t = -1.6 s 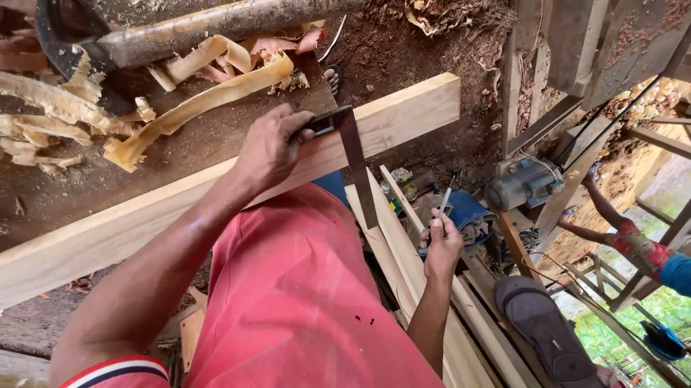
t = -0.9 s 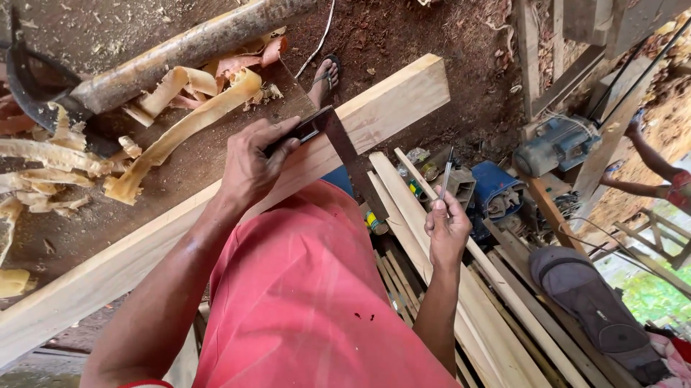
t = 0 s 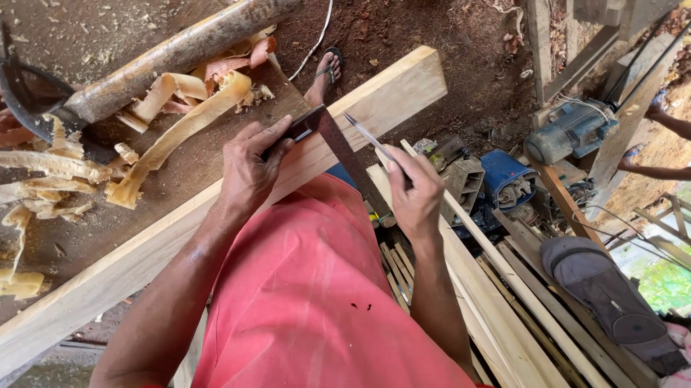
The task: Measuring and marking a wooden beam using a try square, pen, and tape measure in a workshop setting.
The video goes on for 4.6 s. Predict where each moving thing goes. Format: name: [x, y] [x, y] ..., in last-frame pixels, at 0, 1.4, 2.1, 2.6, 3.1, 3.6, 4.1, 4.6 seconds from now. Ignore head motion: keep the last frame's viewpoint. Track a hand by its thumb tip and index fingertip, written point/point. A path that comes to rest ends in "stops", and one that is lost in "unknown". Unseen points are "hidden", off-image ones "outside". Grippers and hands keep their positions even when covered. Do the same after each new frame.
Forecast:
metal try square with dark handle: [336, 142] [339, 150] outside outside outside outside outside outside
ballpoint pen: [375, 144] [406, 202] outside outside outside outside outside outside
left hand: [291, 140]/[292, 118] [289, 136]/[289, 117] outside/[262, 378] outside outside outside outside outside
right hand: [398, 166]/[393, 150] [417, 211]/[412, 207] outside/[291, 386] [112, 364]/[74, 365] outside outside outside outside

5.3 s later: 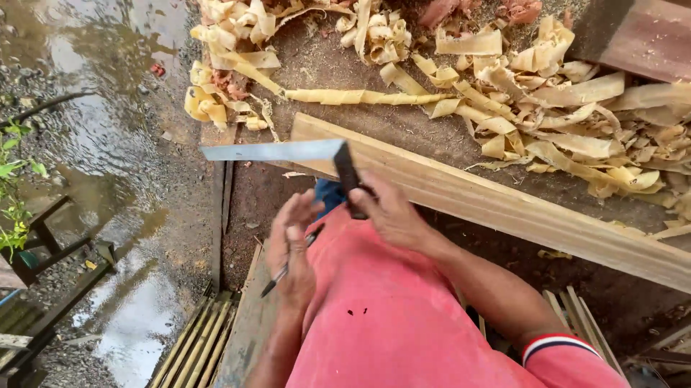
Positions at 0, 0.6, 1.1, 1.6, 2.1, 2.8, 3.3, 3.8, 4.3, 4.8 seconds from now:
metal try square with dark handle: [308, 152] [368, 144] [316, 154] [319, 148] [326, 142] [314, 140] [348, 96] [390, 89] hidden hidden
ballpoint pen: [287, 267] [173, 230] [217, 214] [251, 213] [288, 168] [285, 171] [227, 229] [390, 189] [576, 261] outside
left hand: [297, 226]/[303, 193] [195, 202]/[187, 195] [227, 225]/[209, 203] [269, 201]/[270, 184] [300, 155]/[298, 143] [294, 158]/[296, 149] [240, 209]/[246, 190] [402, 203]/[408, 194] [562, 273]/[569, 256] outside
right hand: [349, 190]/[341, 180] [432, 129]/[419, 108] [371, 149]/[353, 136] [378, 147]/[358, 134] [383, 147]/[363, 136] [370, 145]/[350, 132] [414, 114]/[415, 88] [456, 262]/[470, 253] [426, 291]/[421, 288] [585, 313]/[585, 309]

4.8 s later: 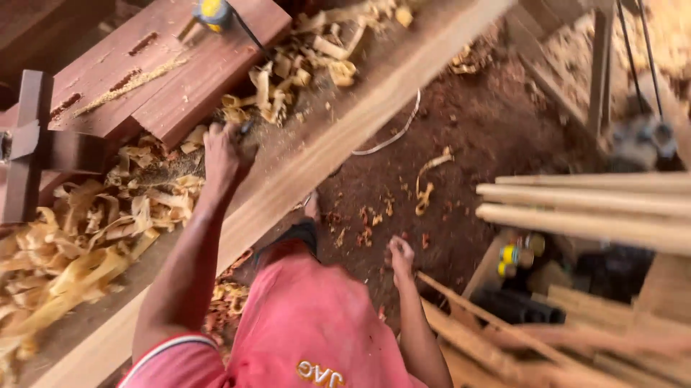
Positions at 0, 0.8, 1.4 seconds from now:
ballpoint pen: [244, 128] [363, 117] [443, 109]
blue and yellow tape measure: [214, 13] [281, 0] [470, 84]
left hand: [252, 144]/[247, 126] [255, 2]/outside [450, 92]/[432, 97]
right hand: [391, 240]/[391, 236] [411, 66]/[401, 79] [453, 82]/[447, 92]

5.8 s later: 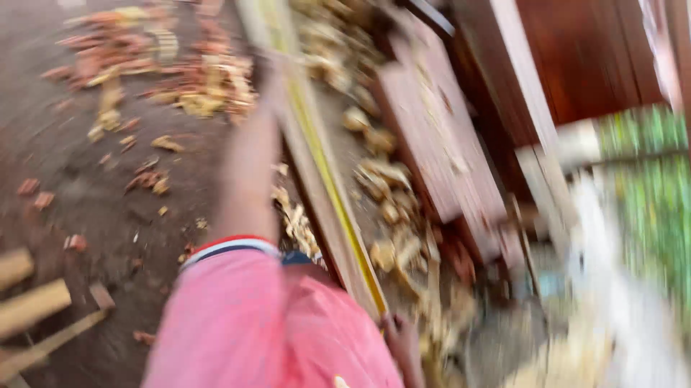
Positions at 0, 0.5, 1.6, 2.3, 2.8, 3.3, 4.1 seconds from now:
ballpoint pen: hidden hidden hidden [334, 277] [221, 341] [263, 342] [304, 325]
blue and yellow tape measure: [390, 322] outside outside outside outside outside outside
left hand: [285, 59]/[282, 67] [393, 272]/[392, 272] unknown
right hand: [385, 314]/[384, 328] outside outside outside outside outside outside

